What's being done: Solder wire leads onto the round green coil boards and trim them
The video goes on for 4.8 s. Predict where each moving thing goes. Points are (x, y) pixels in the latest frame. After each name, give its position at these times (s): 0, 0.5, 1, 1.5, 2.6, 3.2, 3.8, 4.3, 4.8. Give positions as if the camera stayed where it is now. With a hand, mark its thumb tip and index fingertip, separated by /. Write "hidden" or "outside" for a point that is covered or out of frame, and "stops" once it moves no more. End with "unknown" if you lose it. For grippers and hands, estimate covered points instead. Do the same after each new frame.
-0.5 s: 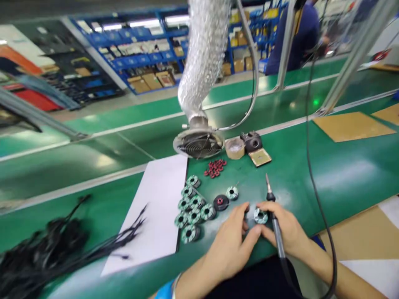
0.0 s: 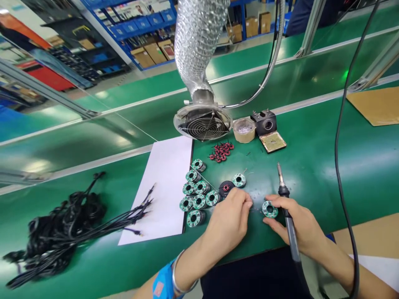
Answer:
soldering iron: (288, 216) (289, 214) (288, 217) (289, 223) (315, 226) (285, 217) (290, 218) (309, 229) (307, 260)
left hand: (246, 200)/(248, 205) (250, 208)/(254, 211) (267, 209)/(261, 212) (260, 208)/(261, 209) (257, 206)/(259, 208) (259, 209)/(261, 203) (266, 219)/(266, 210) (257, 217)/(259, 218) (257, 218)/(260, 218)
right hand: (271, 219)/(272, 204) (272, 218)/(273, 206) (278, 218)/(271, 217) (281, 221)/(269, 220) (309, 227)/(293, 216) (274, 217)/(268, 213) (272, 215)/(270, 210) (294, 228)/(281, 206) (306, 248)/(288, 244)

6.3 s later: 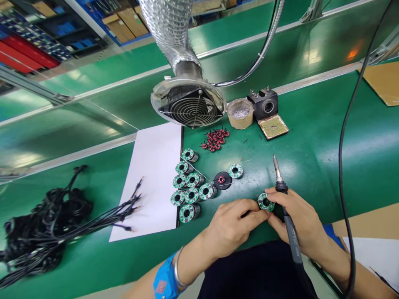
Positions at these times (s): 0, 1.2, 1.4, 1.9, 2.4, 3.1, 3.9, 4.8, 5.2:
soldering iron: (287, 214) (319, 263) (324, 265) (283, 147) (289, 213) (295, 222) (296, 224) (302, 224) (300, 228)
round green coil board: (266, 202) (267, 203) (267, 203) (267, 203) (267, 203) (271, 212) (271, 215) (273, 216) (270, 224)
left hand: (257, 215)/(269, 212) (254, 212)/(255, 204) (254, 211)/(256, 207) (254, 212)/(257, 210) (259, 217)/(262, 200) (265, 222)/(261, 219) (259, 214)/(256, 222) (261, 222)/(258, 221) (255, 235)/(259, 237)
right hand: (274, 210)/(269, 197) (311, 254)/(294, 247) (319, 255)/(298, 248) (265, 140)/(258, 123) (274, 218)/(271, 207) (274, 221)/(272, 216) (275, 226)/(274, 219) (276, 224)/(278, 214) (273, 234)/(275, 219)

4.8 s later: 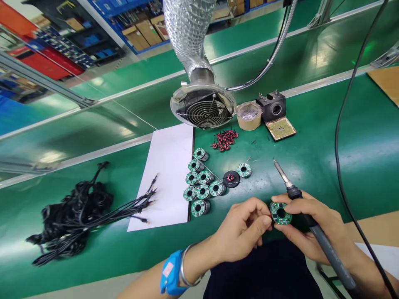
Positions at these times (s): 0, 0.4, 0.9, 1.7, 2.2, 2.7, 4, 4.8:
soldering iron: (310, 222) (308, 226) (311, 228) (306, 225) (312, 215) (293, 230) (314, 216) (285, 205)
round green coil board: (281, 213) (278, 221) (280, 225) (278, 219) (279, 212) (269, 213) (272, 192) (266, 195)
thin solder wire: (199, 162) (199, 162) (199, 162) (199, 162) (199, 162) (199, 162) (187, 132) (199, 160)
left hand: (270, 218)/(266, 218) (263, 231)/(267, 232) (270, 227)/(265, 213) (271, 216)/(265, 214) (281, 230)/(273, 199) (274, 225)/(274, 204) (238, 198)/(247, 198) (254, 202)/(259, 201)
right hand: (284, 222)/(286, 211) (281, 231)/(283, 215) (283, 233)/(290, 225) (282, 225)/(286, 224) (286, 224)/(291, 208) (282, 219)/(273, 214) (287, 211)/(294, 209) (265, 206)/(270, 189)

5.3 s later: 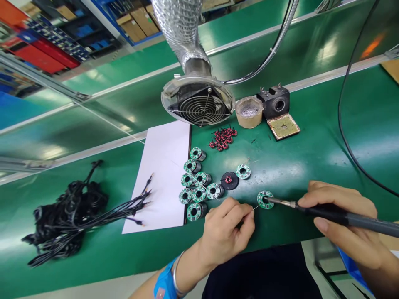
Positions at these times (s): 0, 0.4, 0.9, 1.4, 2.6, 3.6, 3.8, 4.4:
soldering iron: (334, 216) (333, 215) (331, 213) (330, 211) (330, 206) (322, 180) (324, 190) (284, 178)
round green coil board: (266, 199) (266, 199) (266, 199) (266, 199) (266, 199) (266, 199) (266, 201) (241, 225)
thin solder wire: (178, 163) (179, 164) (180, 163) (180, 162) (179, 162) (187, 163) (156, 133) (152, 138)
left hand: (249, 212)/(253, 211) (249, 211)/(253, 211) (251, 208)/(254, 209) (254, 209)/(256, 210) (255, 211)/(257, 211) (265, 219)/(254, 187) (274, 213)/(259, 180) (244, 229)/(242, 217)
right hand: (316, 217)/(303, 205) (314, 219)/(300, 212) (313, 217)/(297, 212) (316, 220)/(299, 213) (310, 209)/(292, 211) (313, 183)/(305, 161) (305, 181)/(296, 170) (261, 191)/(268, 171)

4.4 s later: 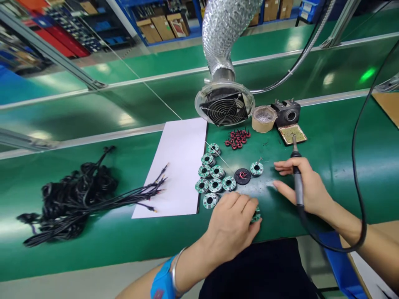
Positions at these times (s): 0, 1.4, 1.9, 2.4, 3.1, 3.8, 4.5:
soldering iron: (297, 173) (311, 204) (315, 209) (328, 211) (354, 215) (306, 208) (325, 211)
round green coil board: (255, 215) (235, 198) stops
round green coil board: (256, 169) (290, 201) (290, 203) (291, 200) (291, 200) (289, 197) (292, 196)
thin solder wire: (187, 126) (222, 154) stops
left hand: (259, 218)/(258, 206) (263, 195)/(268, 197) (290, 195)/(275, 181) (282, 198)/(272, 188) (280, 199)/(273, 190) (280, 192)/(276, 186) (282, 203)/(283, 202)
right hand: (275, 185)/(284, 167) (290, 209)/(294, 192) (297, 210)/(296, 202) unknown

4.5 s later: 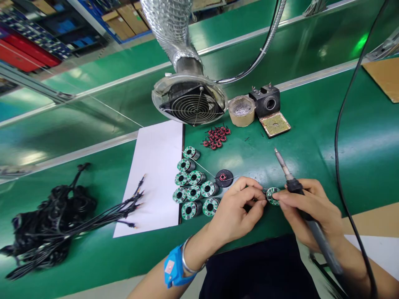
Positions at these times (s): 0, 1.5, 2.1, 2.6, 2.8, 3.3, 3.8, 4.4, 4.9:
soldering iron: (305, 212) (301, 208) (294, 206) (310, 216) (337, 253) (333, 257) (330, 261) (299, 211) (304, 220)
round green coil board: (273, 196) (275, 197) (274, 196) (274, 196) (275, 197) (275, 197) (275, 197) (276, 201) (279, 212)
left hand: (263, 204)/(265, 203) (264, 212)/(263, 193) (259, 205)/(270, 200) (261, 205)/(264, 190) (261, 205)/(266, 194) (262, 206)/(268, 199) (262, 206)/(268, 200) (262, 209)/(273, 194) (257, 210)/(268, 211)
right hand: (286, 205)/(280, 200) (283, 209)/(280, 195) (278, 206)/(275, 189) (291, 207)/(284, 188) (321, 238)/(302, 218) unknown

